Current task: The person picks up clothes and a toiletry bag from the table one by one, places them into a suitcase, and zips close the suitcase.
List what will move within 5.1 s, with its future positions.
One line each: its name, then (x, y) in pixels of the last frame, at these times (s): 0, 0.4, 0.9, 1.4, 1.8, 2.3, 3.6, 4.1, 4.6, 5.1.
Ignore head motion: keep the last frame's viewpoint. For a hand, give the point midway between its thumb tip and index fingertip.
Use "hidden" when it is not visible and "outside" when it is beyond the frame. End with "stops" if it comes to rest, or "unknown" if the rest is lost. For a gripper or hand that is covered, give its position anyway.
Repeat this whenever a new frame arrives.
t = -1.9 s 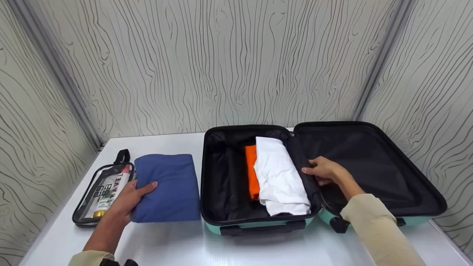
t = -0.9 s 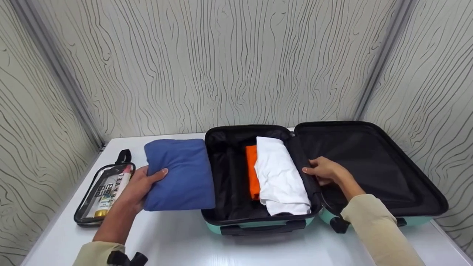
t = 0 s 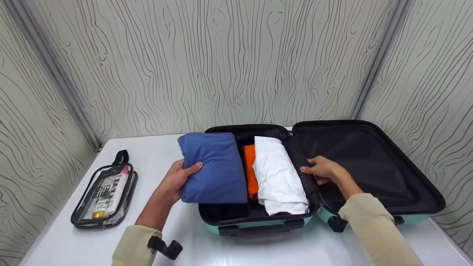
folded blue garment: (214, 168) (233, 167) (251, 166) (269, 166) (277, 166) (276, 168) stops
left hand: (209, 168) (229, 167) (248, 166) (268, 165) (276, 163) (271, 168) (298, 180) (297, 181) (284, 176) (242, 170)

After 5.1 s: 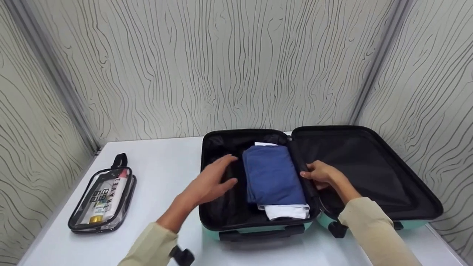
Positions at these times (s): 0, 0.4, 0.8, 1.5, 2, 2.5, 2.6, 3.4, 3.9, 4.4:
clear toiletry bag with black trim: (103, 199) (103, 199) (103, 199) (103, 199) (103, 199) (103, 201) (103, 200) (105, 199) (110, 196) (115, 194)
left hand: (242, 175) (188, 190) (142, 201) (79, 226) (92, 232) (97, 227) (97, 226) (99, 218) (104, 215) (109, 214)

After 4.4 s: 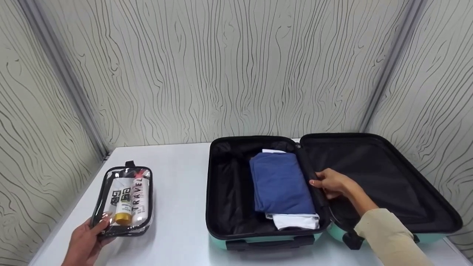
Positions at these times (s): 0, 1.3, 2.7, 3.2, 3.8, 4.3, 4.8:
clear toiletry bag with black trim: (123, 200) (154, 192) (189, 184) (203, 183) (222, 179) (229, 179) (237, 178)
left hand: (117, 220) (145, 213) (179, 204) (193, 201) (214, 197) (225, 195) (234, 193)

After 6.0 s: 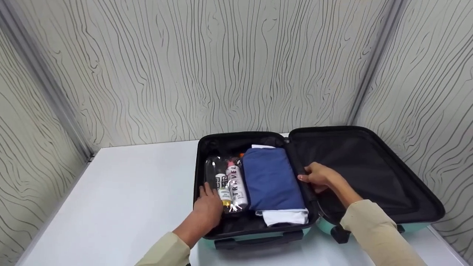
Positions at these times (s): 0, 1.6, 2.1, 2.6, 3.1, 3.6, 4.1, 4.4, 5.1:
mint green hard-shell suitcase: (307, 182) (307, 182) (307, 182) (307, 182) (307, 181) (307, 178) (308, 174) (308, 171) (307, 165)
left hand: (222, 207) (204, 211) (205, 215) stops

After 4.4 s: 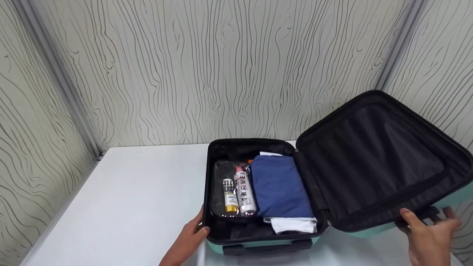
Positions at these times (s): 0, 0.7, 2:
right hand: (429, 210) (417, 197) unknown

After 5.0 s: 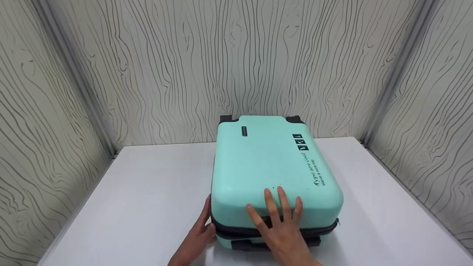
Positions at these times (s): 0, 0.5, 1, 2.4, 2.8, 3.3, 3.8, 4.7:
left hand: (219, 213) (222, 215) (226, 217) (228, 221) stops
right hand: (263, 220) (270, 225) (316, 198) (340, 231) (344, 234) (339, 231) (335, 240) (334, 248)

